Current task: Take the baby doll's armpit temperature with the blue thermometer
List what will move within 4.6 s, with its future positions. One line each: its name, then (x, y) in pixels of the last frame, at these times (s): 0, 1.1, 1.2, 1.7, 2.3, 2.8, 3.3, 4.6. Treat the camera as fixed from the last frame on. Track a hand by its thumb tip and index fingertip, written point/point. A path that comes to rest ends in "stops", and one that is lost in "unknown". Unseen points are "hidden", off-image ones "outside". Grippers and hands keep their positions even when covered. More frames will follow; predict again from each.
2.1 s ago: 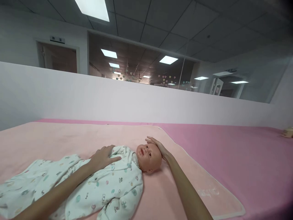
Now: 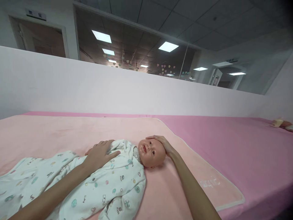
right hand: (154, 136)/(148, 138) (154, 136)/(149, 133) (154, 136)/(148, 138) (154, 136)/(148, 139) (154, 135)/(149, 134) (154, 135)/(153, 128) (154, 135)/(150, 132) (154, 135)/(149, 139)

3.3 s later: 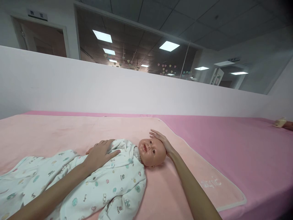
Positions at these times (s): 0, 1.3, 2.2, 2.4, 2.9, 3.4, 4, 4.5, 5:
white patterned baby onesie: (81, 182) (81, 182) (81, 182) (81, 182) (73, 188) (71, 185) (74, 181) (76, 181) (80, 180)
left hand: (119, 149)/(116, 142) (119, 149)/(116, 142) (118, 148)/(117, 141) (116, 145)/(116, 139) (129, 154)/(128, 157) (118, 143)/(121, 143) (119, 143)/(122, 144) (120, 142)/(122, 142) (126, 156)/(130, 147)
right hand: (155, 135)/(151, 131) (155, 135)/(149, 138) (154, 135)/(149, 138) (155, 134)/(150, 137) (141, 148)/(141, 155) (119, 152)/(121, 147) (120, 148)/(120, 147) (128, 147)/(122, 145) (146, 139)/(149, 126)

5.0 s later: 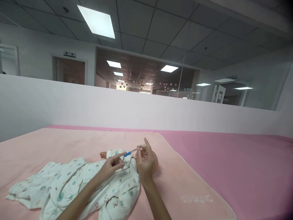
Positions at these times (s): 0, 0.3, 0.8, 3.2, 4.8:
glass thermometer with blue end: (132, 152) (121, 149) (120, 151) (120, 150) (186, 153)
left hand: (125, 162)/(128, 156) (114, 150)/(115, 150) (109, 148)/(110, 149) (111, 148)/(114, 149) (151, 150)/(146, 146)
right hand: (139, 149)/(143, 139) (130, 148)/(130, 144) (129, 154)/(127, 151) (125, 148)/(125, 149) (139, 160)/(140, 154)

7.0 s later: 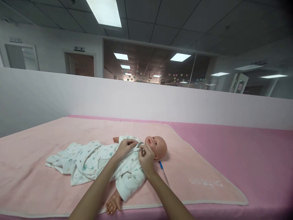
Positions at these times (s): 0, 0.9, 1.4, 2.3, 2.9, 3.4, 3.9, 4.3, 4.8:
left hand: (138, 142)/(139, 144) (139, 148)/(142, 145) (138, 149)/(140, 145) (138, 148)/(140, 146) (138, 148)/(138, 148) (137, 148)/(140, 147) (136, 151)/(139, 146) (125, 155)/(127, 146) (127, 153)/(128, 149)
right hand: (143, 150)/(138, 148) (142, 147)/(139, 146) (141, 147)/(139, 146) (142, 147)/(139, 146) (141, 147)/(139, 146) (142, 148)/(139, 147) (142, 149)/(138, 149) (128, 151)/(124, 153) (129, 151)/(127, 151)

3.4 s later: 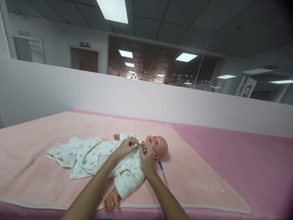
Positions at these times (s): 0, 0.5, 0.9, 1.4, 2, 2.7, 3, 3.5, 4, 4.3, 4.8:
left hand: (138, 147)/(141, 145) (136, 150)/(140, 145) (126, 153)/(128, 144) (127, 151)/(129, 147) (125, 149)/(128, 148) (126, 152)/(129, 148) (125, 152)/(128, 149) (122, 155)/(125, 146) (115, 157)/(118, 150) (113, 156)/(116, 151) (112, 155)/(116, 153)
right hand: (143, 147)/(140, 146) (142, 149)/(138, 147) (128, 150)/(125, 150) (130, 149)/(128, 149) (130, 148)/(127, 148) (130, 148)/(126, 144) (129, 150)/(126, 144) (130, 147)/(126, 143) (118, 153)/(117, 152) (120, 151)/(120, 151) (120, 150)/(119, 152)

